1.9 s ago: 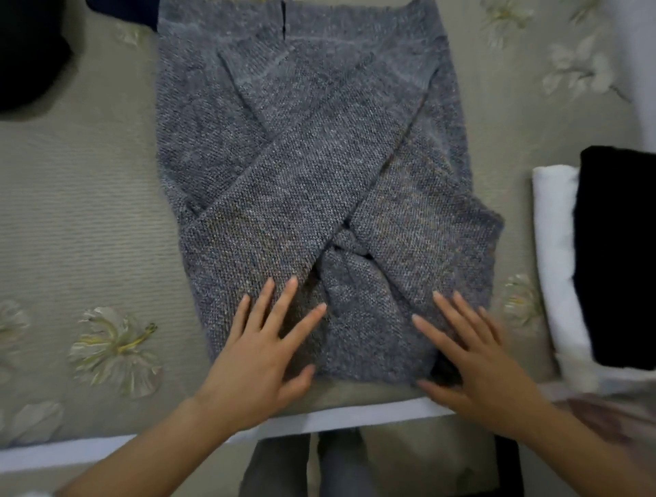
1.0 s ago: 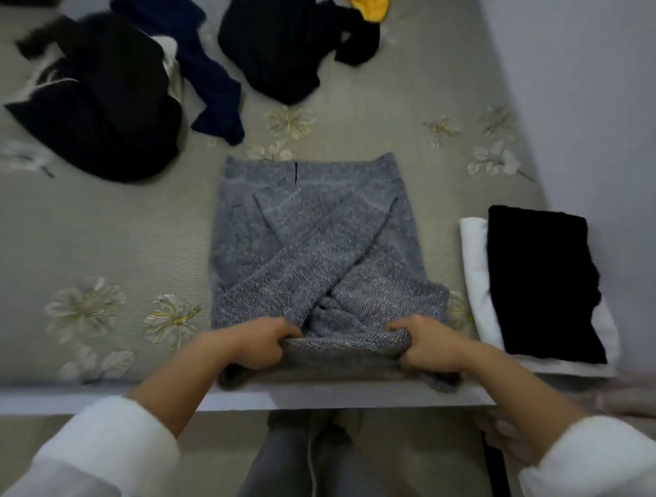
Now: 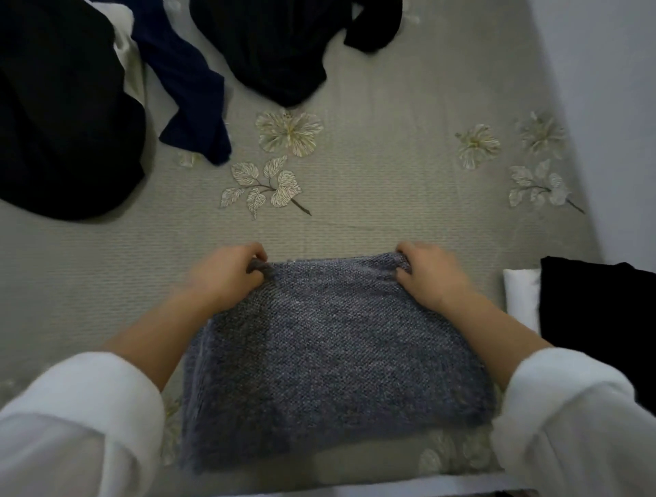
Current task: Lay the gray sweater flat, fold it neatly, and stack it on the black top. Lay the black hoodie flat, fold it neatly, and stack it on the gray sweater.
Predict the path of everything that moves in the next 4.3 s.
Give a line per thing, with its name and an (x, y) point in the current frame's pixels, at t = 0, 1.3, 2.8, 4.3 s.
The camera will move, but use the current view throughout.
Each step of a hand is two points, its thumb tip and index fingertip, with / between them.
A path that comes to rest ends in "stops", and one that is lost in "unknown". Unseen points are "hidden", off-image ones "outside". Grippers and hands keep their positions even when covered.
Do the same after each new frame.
gray knit sweater: (338, 354) (333, 354) outside outside
left hand: (258, 270)/(261, 255) (235, 348)/(212, 348) outside (367, 287)/(361, 263)
right hand: (397, 267)/(398, 247) (419, 327)/(436, 320) outside (449, 334)/(472, 301)

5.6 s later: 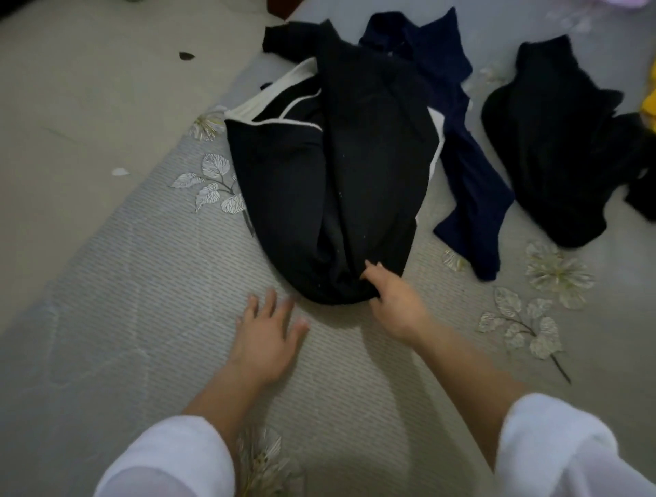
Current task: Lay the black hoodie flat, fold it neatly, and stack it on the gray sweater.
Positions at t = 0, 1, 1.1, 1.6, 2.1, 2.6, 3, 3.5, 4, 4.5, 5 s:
left hand: (306, 315)/(287, 292) outside outside unknown

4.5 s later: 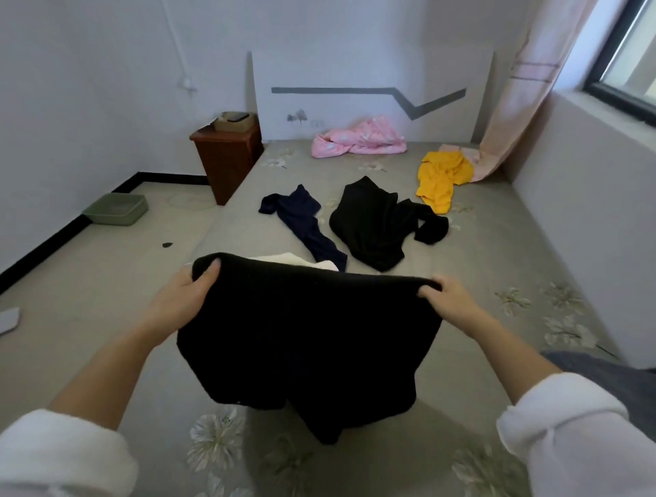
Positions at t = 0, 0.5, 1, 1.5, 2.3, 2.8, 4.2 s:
black hoodie with cream hood: (308, 338) (343, 282) (362, 209) (360, 275) (352, 410) (346, 387) (355, 357)
left hand: (228, 256)/(231, 279) (222, 235)/(224, 220) (223, 148)/(236, 145) (228, 299)/(244, 279) outside (341, 386)/(339, 360) (307, 294)/(300, 289)
right hand: (418, 291)/(420, 296) (497, 182)/(507, 173) (522, 147)/(504, 138) (514, 292)/(506, 279) outside (359, 389)/(367, 362) (404, 304)/(415, 297)

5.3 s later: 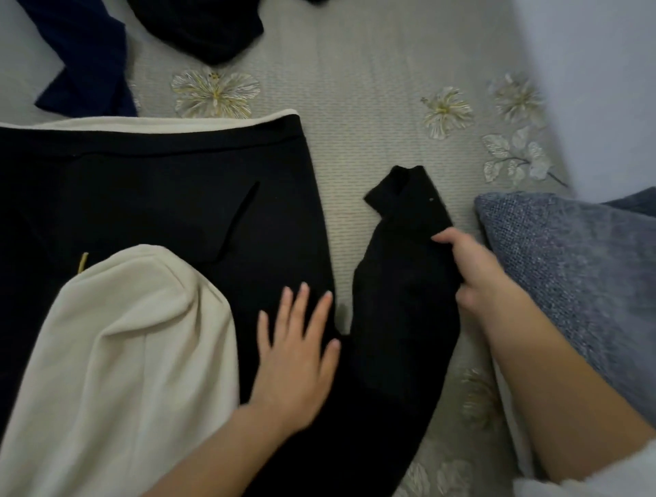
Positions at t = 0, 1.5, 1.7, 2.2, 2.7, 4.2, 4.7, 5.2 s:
black hoodie with cream hood: (164, 307) (155, 327) (149, 322) (145, 313) (147, 322) (71, 325) (100, 321) (114, 312)
left hand: (336, 339)/(325, 290) (209, 314)/(222, 302) (185, 222)/(179, 222) (96, 220)/(101, 205) (124, 276)/(128, 239) outside (54, 397)/(75, 339) outside/(19, 408)
right hand: (429, 239)/(419, 242) (279, 409)/(295, 337) (275, 379)/(292, 332) (258, 369)/(280, 313) (203, 379)/(220, 319) (5, 378)/(9, 313) (89, 277)/(80, 257) outside

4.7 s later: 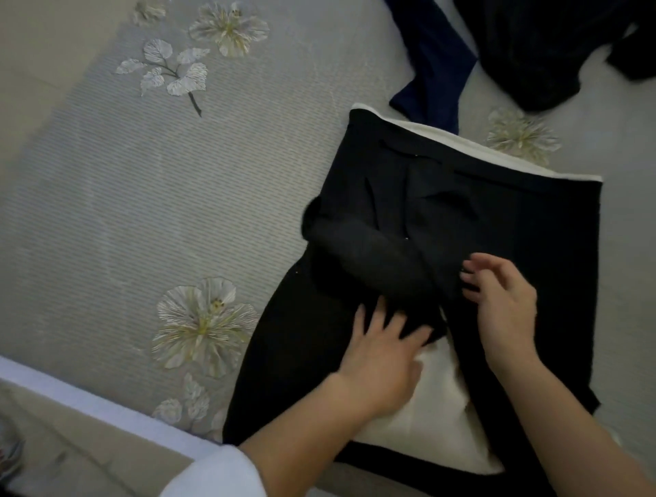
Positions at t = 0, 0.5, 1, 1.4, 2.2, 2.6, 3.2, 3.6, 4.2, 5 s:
black hoodie with cream hood: (436, 302) (440, 298) (439, 304) (439, 307) (436, 309) (436, 309) (458, 391) outside (456, 373) (438, 340)
left hand: (418, 350)/(431, 311) (349, 390)/(341, 334) (349, 378)/(353, 302) (414, 389)/(409, 335) (364, 411)/(361, 354) (333, 476)/(371, 408) outside outside (377, 260)/(368, 260) (409, 317)/(398, 272)
right hand: (473, 273)/(469, 254) (383, 311)/(392, 251) (507, 252)/(501, 243) (545, 259)/(556, 248) (474, 378)/(504, 331) outside/(512, 469) outside outside (585, 359)/(594, 339) (497, 330)/(520, 302)

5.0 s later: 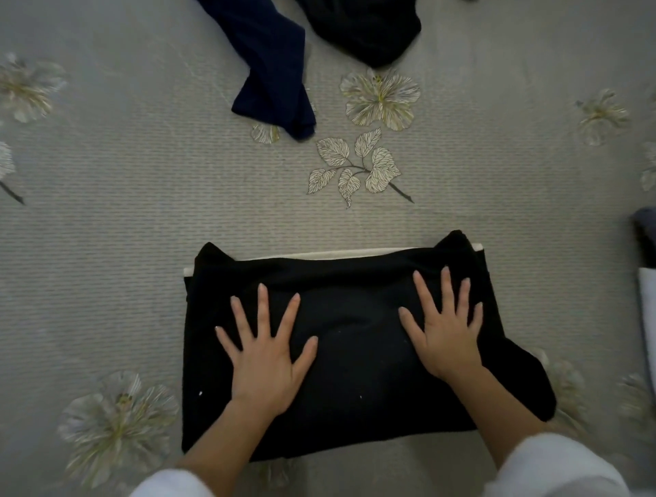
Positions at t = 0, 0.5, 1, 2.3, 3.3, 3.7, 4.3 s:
black hoodie with cream hood: (348, 348) (347, 353) (371, 392) outside outside stops
left hand: (314, 338)/(292, 294) (237, 357)/(168, 327) (233, 385)/(234, 368) outside outside outside outside
right hand: (404, 311)/(420, 272) (454, 337)/(505, 309) (505, 371)/(509, 363) outside outside outside outside

